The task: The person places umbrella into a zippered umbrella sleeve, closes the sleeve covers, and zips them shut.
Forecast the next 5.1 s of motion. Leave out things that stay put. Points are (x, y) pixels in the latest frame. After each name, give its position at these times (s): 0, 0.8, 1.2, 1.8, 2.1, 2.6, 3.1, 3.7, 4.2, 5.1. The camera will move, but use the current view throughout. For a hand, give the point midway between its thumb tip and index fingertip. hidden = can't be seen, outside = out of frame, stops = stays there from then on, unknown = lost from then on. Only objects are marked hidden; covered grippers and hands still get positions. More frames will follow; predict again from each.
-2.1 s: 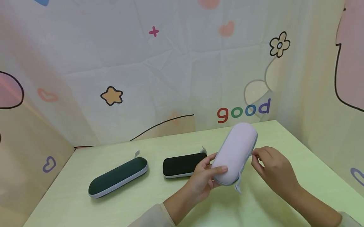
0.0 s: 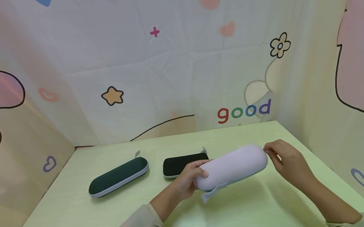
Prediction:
pale pink zippered umbrella case: (231, 168) (234, 168) (228, 160) (218, 158) (219, 156) (222, 158) (222, 160) (221, 160) (221, 161) (226, 166)
left hand: (212, 164) (202, 151) (200, 151) (208, 152) (211, 153) (215, 156) (215, 157) (214, 157) (214, 158) (218, 163)
right hand: (262, 149) (264, 160) (257, 160) (243, 168) (238, 170) (237, 171) (238, 170) (236, 168) (236, 166) (245, 160)

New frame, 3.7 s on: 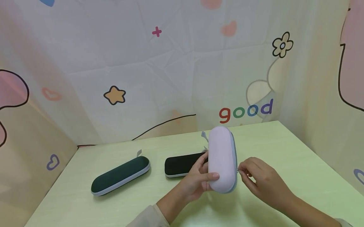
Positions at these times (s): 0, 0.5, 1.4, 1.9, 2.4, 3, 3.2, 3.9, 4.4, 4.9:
pale pink zippered umbrella case: (222, 160) (222, 160) (228, 166) (229, 164) (227, 166) (225, 167) (226, 168) (233, 183) (236, 186) (238, 179)
left hand: (215, 157) (215, 158) (219, 163) (218, 164) (213, 165) (211, 164) (209, 164) (209, 170) (213, 172) (221, 170)
right hand: (238, 168) (237, 166) (246, 160) (252, 157) (256, 154) (256, 153) (259, 154) (256, 165) (257, 168) (267, 158)

